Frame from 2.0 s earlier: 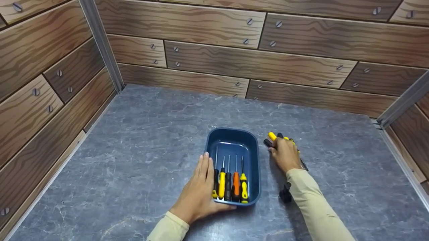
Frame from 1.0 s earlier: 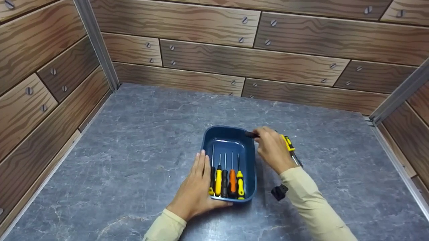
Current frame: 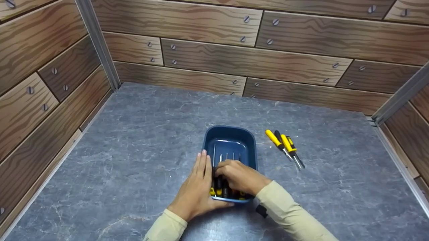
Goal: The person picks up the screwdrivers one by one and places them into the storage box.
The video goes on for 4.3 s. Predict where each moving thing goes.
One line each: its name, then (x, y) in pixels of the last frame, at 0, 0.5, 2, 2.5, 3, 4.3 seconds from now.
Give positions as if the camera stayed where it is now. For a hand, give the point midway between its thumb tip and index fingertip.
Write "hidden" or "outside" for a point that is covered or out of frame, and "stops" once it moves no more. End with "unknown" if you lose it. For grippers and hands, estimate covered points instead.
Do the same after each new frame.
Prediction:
yellow-handled screwdriver: (276, 141) (276, 141) (274, 139) (273, 140) (273, 145) (231, 175)
right hand: (226, 178) (227, 179) (281, 146) (282, 147) (282, 151) (238, 171)

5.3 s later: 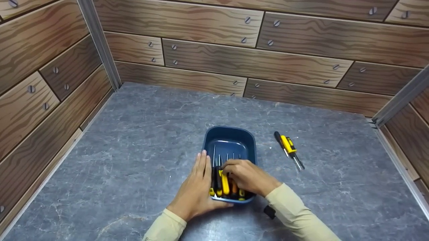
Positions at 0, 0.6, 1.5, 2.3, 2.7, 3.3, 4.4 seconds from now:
yellow-handled screwdriver: (289, 148) (289, 148) (287, 143) (285, 143) (283, 146) (283, 145) (241, 163)
right hand: (232, 176) (256, 151) (291, 147) (292, 151) (293, 151) (290, 153) (246, 165)

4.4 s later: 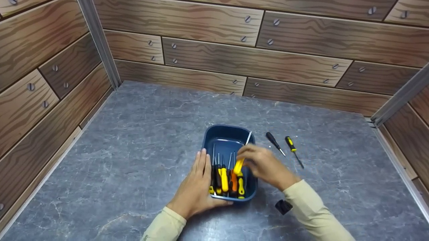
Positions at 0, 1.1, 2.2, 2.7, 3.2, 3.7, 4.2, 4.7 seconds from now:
yellow-handled screwdriver: (241, 161) (231, 178) (231, 174) stops
black-handled screwdriver: (276, 143) (276, 143) (276, 143) (272, 138) (273, 140) (274, 138) (243, 162) (239, 176)
right hand: (246, 163) (236, 178) (273, 140) (277, 141) (278, 144) (275, 141) (250, 165) (245, 178)

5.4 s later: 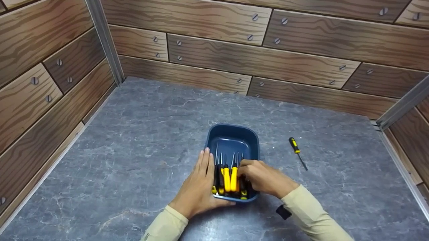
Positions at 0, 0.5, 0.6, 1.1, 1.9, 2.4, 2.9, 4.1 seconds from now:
black and yellow screwdriver: (298, 152) (297, 149) (297, 149) (296, 147) (293, 143) (260, 148) (249, 164) (245, 176)
right hand: (248, 178) (277, 144) (286, 142) (298, 150) (295, 146) (263, 150) (256, 169) (252, 175)

